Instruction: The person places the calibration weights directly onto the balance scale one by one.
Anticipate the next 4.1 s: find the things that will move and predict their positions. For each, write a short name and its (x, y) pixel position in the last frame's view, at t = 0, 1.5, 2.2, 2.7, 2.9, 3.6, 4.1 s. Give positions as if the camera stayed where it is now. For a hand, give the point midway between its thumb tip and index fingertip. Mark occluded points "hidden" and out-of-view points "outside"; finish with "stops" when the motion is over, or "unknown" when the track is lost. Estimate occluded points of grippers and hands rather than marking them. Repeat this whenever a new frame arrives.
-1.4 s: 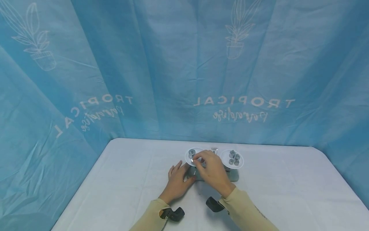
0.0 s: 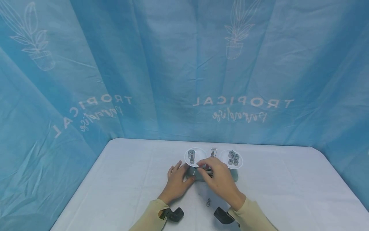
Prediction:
right hand: (199, 168) (208, 198) (208, 203) (208, 205) (208, 205) (207, 205) (207, 199)

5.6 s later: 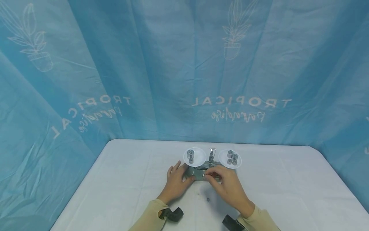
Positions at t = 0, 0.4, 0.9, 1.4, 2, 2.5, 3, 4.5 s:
small silver calibration weight: (204, 176) (202, 169) (200, 165) (197, 163) stops
right hand: (205, 176) (203, 170) (201, 164) (198, 162) (197, 161) (198, 160) (203, 165) (208, 188)

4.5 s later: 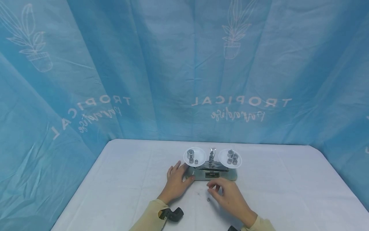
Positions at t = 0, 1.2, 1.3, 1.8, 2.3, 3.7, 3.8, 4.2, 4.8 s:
tiny silver calibration weight: (208, 200) hidden hidden (207, 198) (207, 198) (208, 186) (208, 185) (208, 182) (207, 177)
right hand: (208, 188) (207, 199) (208, 199) (208, 200) (208, 199) (209, 188) (209, 187) (208, 184) (207, 180)

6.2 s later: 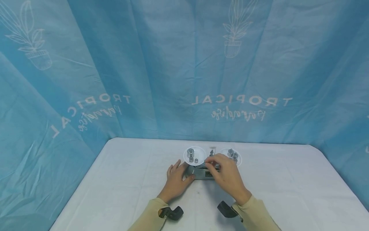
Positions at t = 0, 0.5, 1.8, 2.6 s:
right hand: (206, 163) (205, 160) (201, 157) (201, 157)

